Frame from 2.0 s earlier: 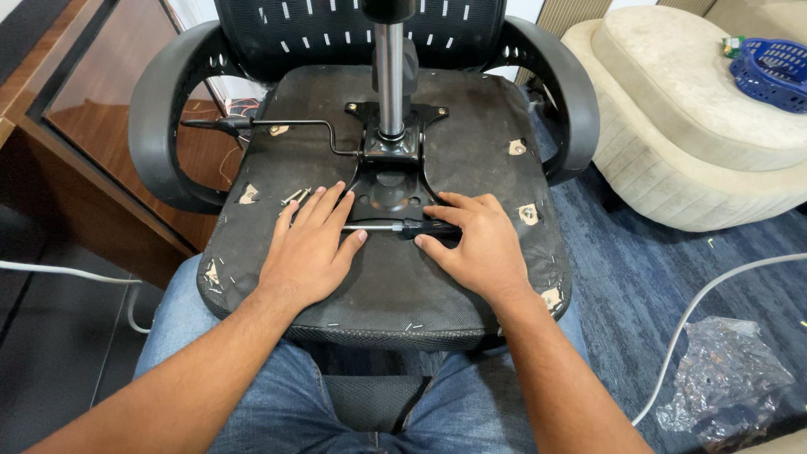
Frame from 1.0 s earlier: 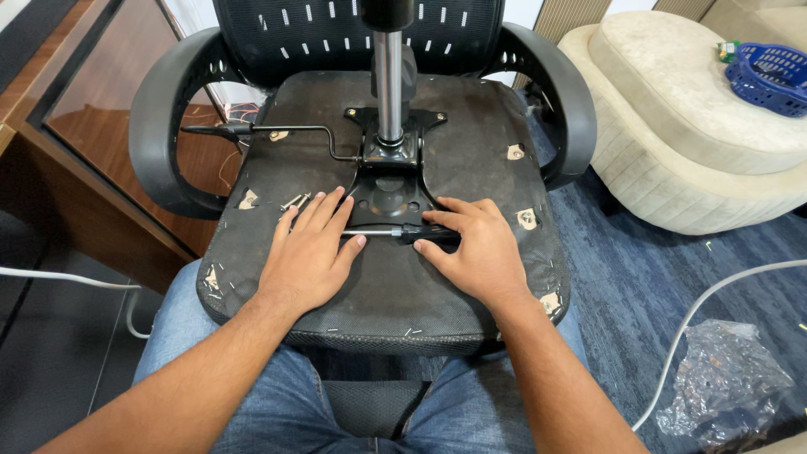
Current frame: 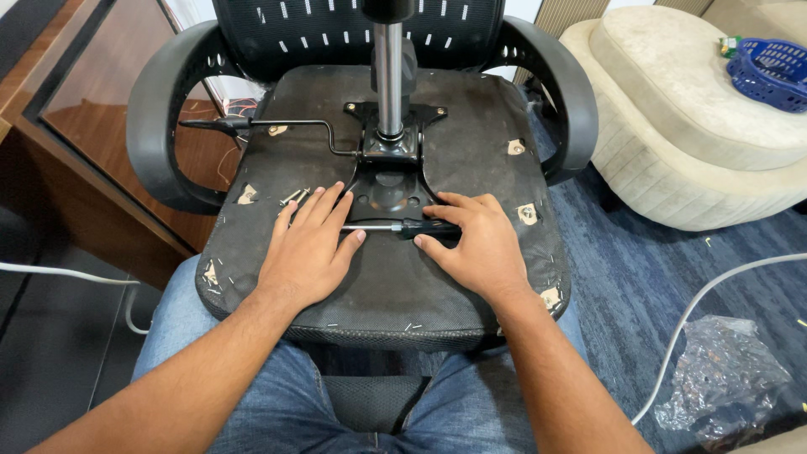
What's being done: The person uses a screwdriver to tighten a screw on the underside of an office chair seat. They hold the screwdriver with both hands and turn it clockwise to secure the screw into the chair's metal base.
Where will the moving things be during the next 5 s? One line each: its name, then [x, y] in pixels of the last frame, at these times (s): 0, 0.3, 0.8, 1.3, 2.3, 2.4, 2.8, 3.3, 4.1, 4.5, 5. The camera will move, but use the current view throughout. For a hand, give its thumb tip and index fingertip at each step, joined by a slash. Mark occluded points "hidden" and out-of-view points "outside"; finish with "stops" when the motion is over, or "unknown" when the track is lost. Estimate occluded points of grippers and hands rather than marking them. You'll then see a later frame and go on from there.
black-handled screwdriver: [419, 228] [421, 228] [428, 215] [457, 174] [459, 143] [472, 140] [475, 140] [471, 143] [490, 141] stops
left hand: [359, 235]/[346, 194] [357, 235]/[346, 195] [356, 235]/[344, 186] [346, 239]/[318, 182] [413, 226]/[426, 207] [418, 227]/[437, 202] [421, 227]/[439, 203] [433, 231]/[438, 208] [435, 230]/[439, 209] [441, 229]/[436, 215] [441, 220]/[444, 188]
right hand: [420, 242]/[428, 211] [439, 236]/[434, 201] [465, 218]/[473, 172] [503, 138]/[516, 117] [454, 104]/[484, 45] [465, 94]/[499, 35] [472, 93]/[507, 37] [471, 103]/[497, 43] [530, 82]/[531, 51] [533, 78]/[529, 52] [521, 77]/[521, 52]

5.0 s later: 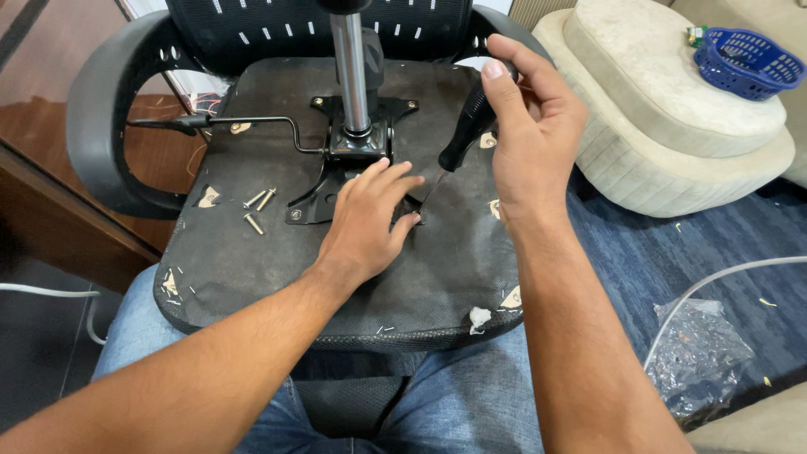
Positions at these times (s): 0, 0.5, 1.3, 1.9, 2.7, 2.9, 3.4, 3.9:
left hand: [416, 219]/[418, 185] [418, 222]/[423, 202] stops
right hand: [492, 70]/[492, 43] [484, 66]/[488, 40] [508, 62]/[491, 45] [486, 57]/[476, 44] [508, 55]/[484, 43] [496, 52]/[482, 46] [512, 53]/[480, 46] [507, 52]/[477, 46]

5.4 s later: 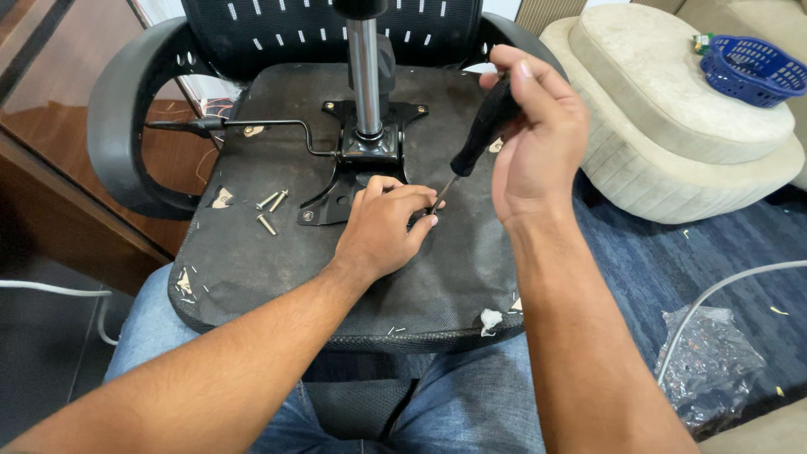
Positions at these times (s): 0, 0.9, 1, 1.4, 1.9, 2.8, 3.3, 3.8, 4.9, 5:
left hand: [433, 223]/[435, 204] [434, 225]/[435, 203] [434, 227]/[435, 205] [437, 231]/[436, 206] [436, 229]/[434, 199] [438, 220]/[439, 190] stops
right hand: [519, 66]/[498, 51] [529, 62]/[504, 52] [531, 61]/[506, 56] [538, 63]/[503, 56] [557, 62]/[514, 58] [552, 63]/[511, 57] [539, 62]/[510, 54] [539, 63]/[506, 60] [536, 64]/[505, 58] [522, 59]/[504, 53]

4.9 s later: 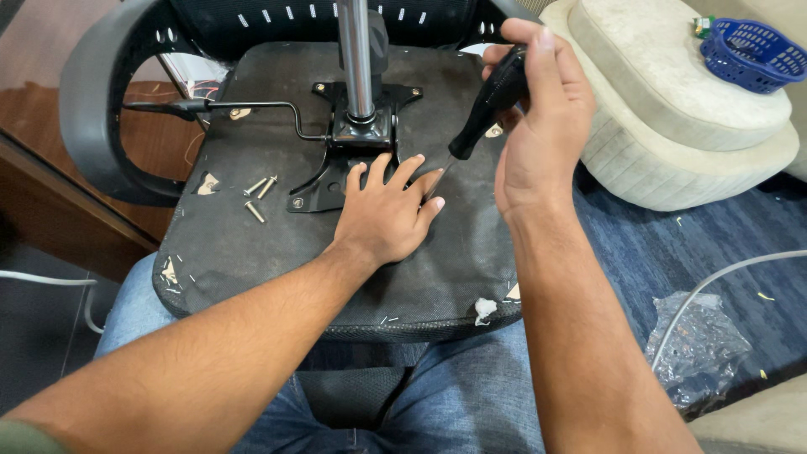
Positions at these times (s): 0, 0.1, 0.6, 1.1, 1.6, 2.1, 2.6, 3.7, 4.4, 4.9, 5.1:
right hand: [541, 39]/[508, 32] [526, 33]/[506, 27] [541, 31]/[507, 32] [526, 32]/[508, 33] [529, 32]/[506, 31] [524, 28]/[501, 25] [524, 25]/[497, 22] [511, 28]/[490, 27] [505, 32]/[493, 26] [516, 28]/[496, 29] [536, 25]/[504, 23]

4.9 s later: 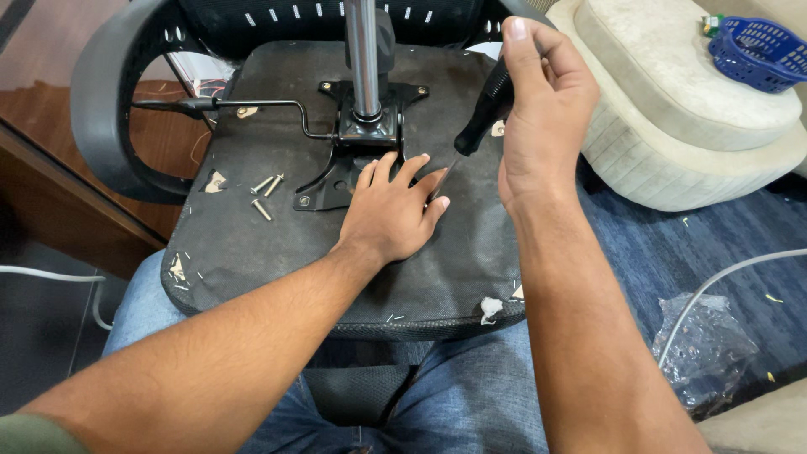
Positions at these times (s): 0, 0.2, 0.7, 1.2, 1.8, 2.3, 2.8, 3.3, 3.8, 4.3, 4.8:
right hand: [522, 28]/[503, 29] [543, 24]/[510, 23] [527, 26]/[503, 14] [540, 24]/[507, 25] [539, 26]/[503, 25] [522, 25]/[506, 20] [524, 23]/[505, 22] [518, 25]/[503, 29] [533, 25]/[504, 31] [527, 27]/[500, 31] [542, 19]/[507, 33]

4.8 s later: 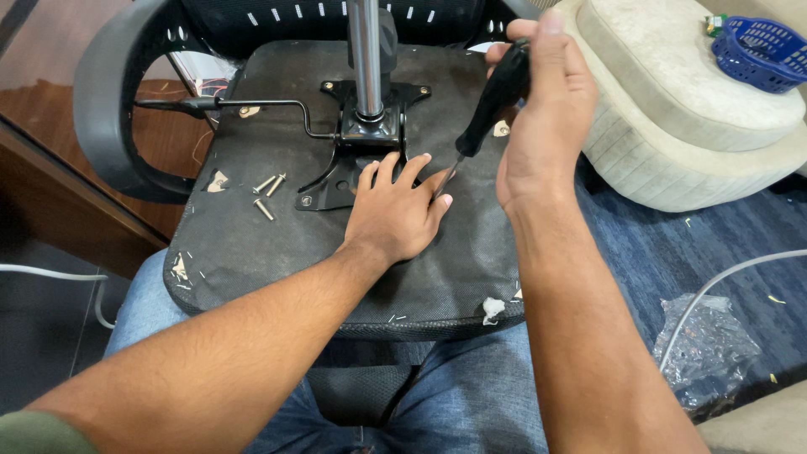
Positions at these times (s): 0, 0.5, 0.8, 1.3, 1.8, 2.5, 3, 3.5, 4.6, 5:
right hand: [544, 20]/[508, 34] [562, 32]/[520, 28] [526, 24]/[507, 24] [526, 25]/[508, 23] [532, 30]/[507, 27] [541, 26]/[511, 29] [537, 26]/[514, 28] [536, 25]/[511, 34] [537, 24]/[509, 25] [568, 34]/[524, 22]

